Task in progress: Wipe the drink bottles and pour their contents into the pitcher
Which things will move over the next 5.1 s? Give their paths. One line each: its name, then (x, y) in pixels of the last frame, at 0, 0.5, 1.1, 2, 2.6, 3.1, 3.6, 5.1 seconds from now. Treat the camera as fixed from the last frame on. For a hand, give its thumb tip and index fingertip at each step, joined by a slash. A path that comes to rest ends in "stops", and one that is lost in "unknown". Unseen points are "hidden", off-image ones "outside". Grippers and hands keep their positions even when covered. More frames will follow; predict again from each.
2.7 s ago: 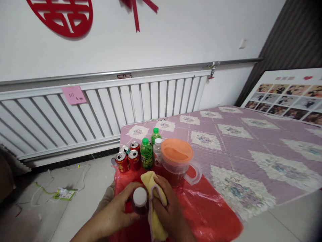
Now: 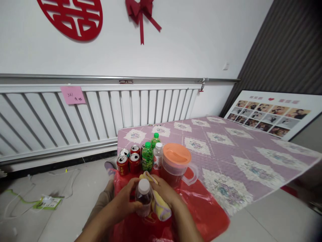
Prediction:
yellow cloth: (158, 200) (157, 206) (155, 205) (158, 213) (143, 198) (155, 207) (134, 189) (160, 221)
left hand: (139, 206)/(144, 182) (135, 203)/(142, 174) (138, 207)/(144, 182) (140, 208)/(143, 184) (140, 207)/(144, 183) (138, 208)/(145, 185) unknown
right hand: (148, 180)/(144, 177) (155, 189)/(154, 177) (154, 190)/(152, 175) (154, 191)/(148, 181) (145, 198)/(142, 176) (153, 187)/(150, 175) (141, 203)/(130, 181) (156, 197)/(151, 183)

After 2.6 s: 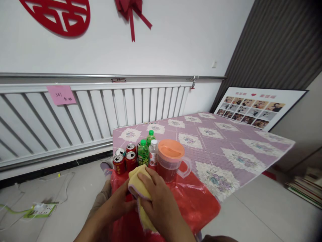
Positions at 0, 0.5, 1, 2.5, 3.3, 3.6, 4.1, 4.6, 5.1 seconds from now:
yellow cloth: (141, 193) (153, 200) (132, 185) (158, 213) (155, 212) (153, 211) (154, 217) (153, 209) (154, 213)
right hand: (143, 193)/(139, 173) (151, 182)/(147, 171) (139, 198)/(128, 178) (153, 192)/(148, 179) (153, 192)/(150, 178) (153, 193)/(151, 179) (152, 197)/(150, 184) (153, 194)/(152, 178) (154, 194)/(152, 181)

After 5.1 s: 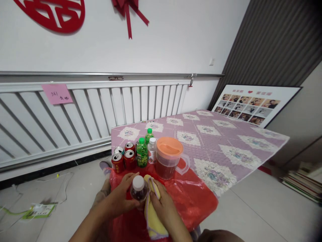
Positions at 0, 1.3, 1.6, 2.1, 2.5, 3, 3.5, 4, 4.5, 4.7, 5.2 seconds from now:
yellow cloth: (153, 209) (156, 210) (155, 209) (155, 213) (154, 212) (154, 211) (153, 216) (150, 201) (155, 209) (156, 210) (155, 206)
right hand: (153, 191)/(151, 178) (151, 190)/(143, 179) (151, 190)/(146, 176) (151, 192)/(145, 180) (152, 196)/(148, 180) (151, 189)/(145, 179) (153, 200)/(152, 185) (152, 193)/(148, 176) (151, 190)/(142, 182) (151, 190)/(143, 178) (150, 187)/(142, 179)

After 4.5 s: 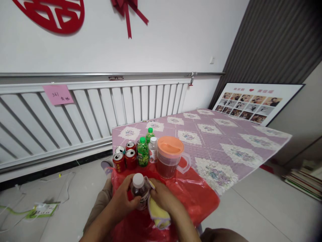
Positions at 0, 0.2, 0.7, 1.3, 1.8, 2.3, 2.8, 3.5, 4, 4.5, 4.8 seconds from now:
yellow cloth: (157, 208) (158, 209) (156, 205) (155, 211) (155, 211) (153, 211) (151, 202) (156, 207) (153, 194) (153, 204) (152, 193)
right hand: (152, 189)/(143, 181) (153, 189)/(144, 177) (151, 186)/(143, 178) (154, 194)/(150, 178) (153, 192)/(148, 179) (152, 194)/(151, 180) (152, 192)/(150, 175) (153, 190)/(147, 175) (149, 176)/(149, 168) (152, 188)/(154, 175) (150, 177)/(150, 168)

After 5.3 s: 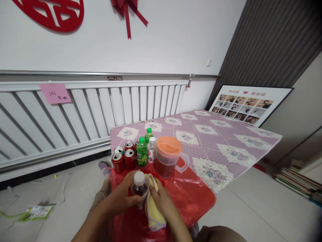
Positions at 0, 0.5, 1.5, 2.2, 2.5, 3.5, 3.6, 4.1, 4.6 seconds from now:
yellow cloth: (154, 204) (151, 198) (154, 198) (158, 215) (156, 219) (154, 216) (154, 216) (151, 208) (150, 212)
left hand: (141, 197)/(143, 173) (139, 194)/(137, 174) (139, 199)/(142, 177) (138, 197)/(139, 177) (141, 197)/(138, 179) (144, 193)/(140, 177) (143, 193)/(140, 176) (140, 195)/(138, 176) (135, 197)/(137, 172)
right hand: (151, 184)/(149, 176) (150, 183)/(150, 170) (150, 179)/(147, 171) (151, 192)/(145, 182) (153, 198)/(149, 185) (152, 197)/(152, 182) (152, 196)/(151, 182) (152, 191)/(152, 176) (150, 193)/(148, 180)

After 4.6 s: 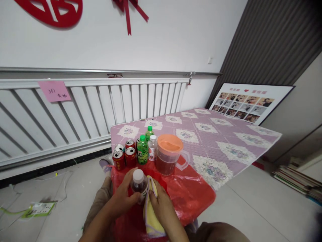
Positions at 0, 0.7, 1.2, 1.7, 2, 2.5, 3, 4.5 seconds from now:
yellow cloth: (152, 209) (150, 203) (151, 208) (151, 200) (151, 207) (151, 205) (149, 198) (150, 207)
right hand: (152, 190)/(150, 177) (150, 186)/(149, 173) (151, 188)/(149, 176) (151, 185)/(151, 172) (151, 187)/(150, 176) (152, 188)/(152, 174) (152, 184)/(153, 169) (151, 193)/(153, 176)

